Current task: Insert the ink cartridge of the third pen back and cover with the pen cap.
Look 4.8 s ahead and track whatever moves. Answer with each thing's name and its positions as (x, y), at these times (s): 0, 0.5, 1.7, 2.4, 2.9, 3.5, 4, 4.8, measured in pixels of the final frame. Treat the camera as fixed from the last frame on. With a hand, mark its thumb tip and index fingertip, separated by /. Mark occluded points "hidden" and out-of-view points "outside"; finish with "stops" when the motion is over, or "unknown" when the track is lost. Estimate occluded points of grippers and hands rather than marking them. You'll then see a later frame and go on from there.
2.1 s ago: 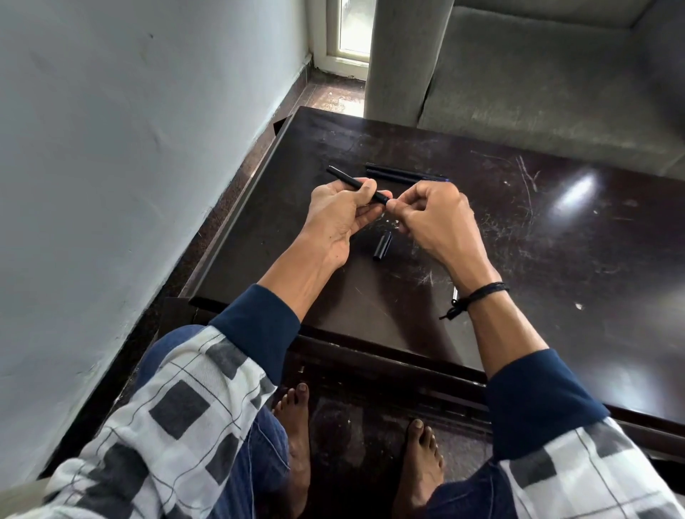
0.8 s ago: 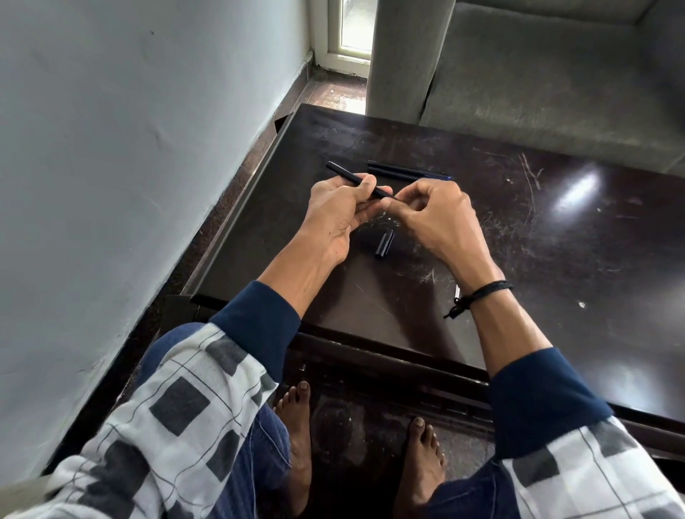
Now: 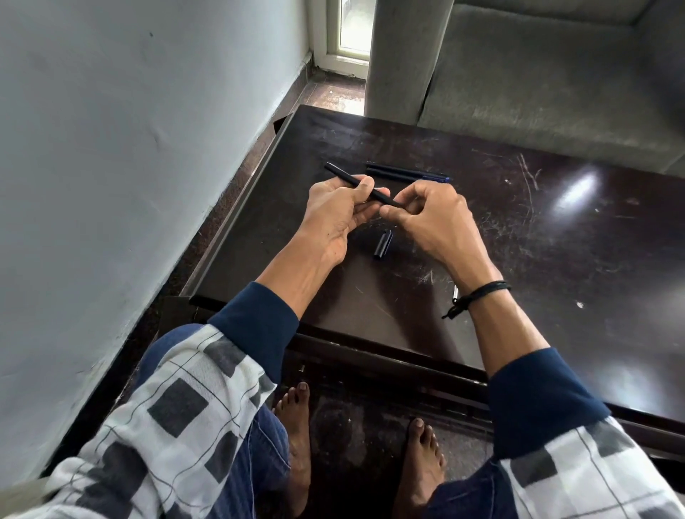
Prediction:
black pen: (364, 186) (364, 188) (336, 171) (359, 184) (364, 188) (367, 185) (384, 181) (391, 181)
black pen cap: (382, 244) (382, 244) (398, 206) (394, 209) (393, 211) (390, 208) (386, 210) (426, 196)
left hand: (370, 184)/(374, 183) (373, 188)/(375, 187) (339, 164)/(340, 160) (360, 177)/(361, 174) (367, 185)/(370, 183) (371, 178)/(375, 181) (385, 196)/(397, 189) (372, 176)/(375, 176)
right hand: (382, 203)/(394, 210) (388, 203)/(392, 218) (393, 221)/(403, 208) (388, 217)/(394, 208) (388, 219)/(393, 212) (384, 217)/(393, 211) (415, 190)/(417, 195) (436, 200)/(439, 196)

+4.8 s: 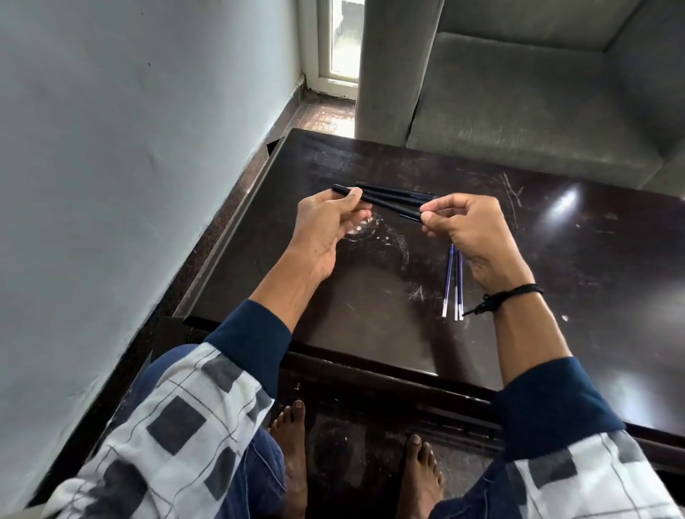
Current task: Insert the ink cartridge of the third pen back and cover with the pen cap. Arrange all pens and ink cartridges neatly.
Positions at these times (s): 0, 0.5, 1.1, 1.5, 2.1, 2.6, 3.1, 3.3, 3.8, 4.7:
black pen: (379, 202) (397, 202) (397, 204) (395, 204) (395, 204) (395, 204) (395, 204) (395, 204) (385, 201) (421, 263)
black pen cap: (413, 216) (425, 208) (425, 211) (423, 212) (423, 212) (423, 212) (423, 212) (423, 212) hidden hidden
pair of black pens: (397, 194) (397, 194) (397, 194) (397, 194) (397, 194) (397, 194) (397, 194) (397, 194) (385, 190) (435, 263)
bunch of blue ink cartridges: (454, 279) (454, 279) (454, 279) (454, 279) (424, 277) (318, 264) (318, 257) stops
left hand: (361, 198)/(364, 198) (357, 194)/(362, 195) (349, 198)/(358, 199) (354, 185)/(354, 182) (304, 194)/(303, 190) (296, 187)/(296, 185) (300, 181)/(299, 180) (299, 181)/(298, 179) (301, 177)/(300, 175) (387, 238)/(386, 225)
right hand: (423, 220)/(425, 215) (436, 208)/(438, 205) (435, 213)/(436, 208) (455, 235)/(461, 234) (424, 265)/(426, 257) (320, 249)/(322, 247) (321, 242)/(324, 243) (350, 223)/(347, 223) (395, 197)/(393, 187) (450, 253)/(420, 247)

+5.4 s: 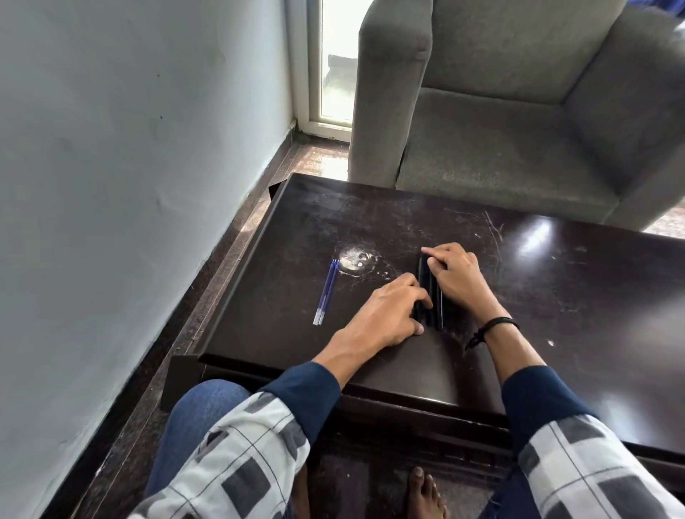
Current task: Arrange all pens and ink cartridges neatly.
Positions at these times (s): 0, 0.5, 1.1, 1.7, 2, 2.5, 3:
black pen: (422, 287) (423, 291) (425, 300) (425, 311) stops
pair of black pens: (435, 293) (435, 295) (437, 302) (439, 308) (443, 314) stops
left hand: (422, 333)/(429, 306) (429, 335)/(425, 288) (435, 337)/(431, 293) (436, 340)/(437, 302) (440, 353)/(443, 314) (443, 354)/(444, 304) (384, 266)/(379, 241)
right hand: (433, 262)/(423, 254) (426, 264)/(425, 253) (420, 264)/(421, 255) (423, 268)/(420, 257) (425, 277)/(422, 267) (436, 266)/(437, 253) (443, 262)/(446, 257)

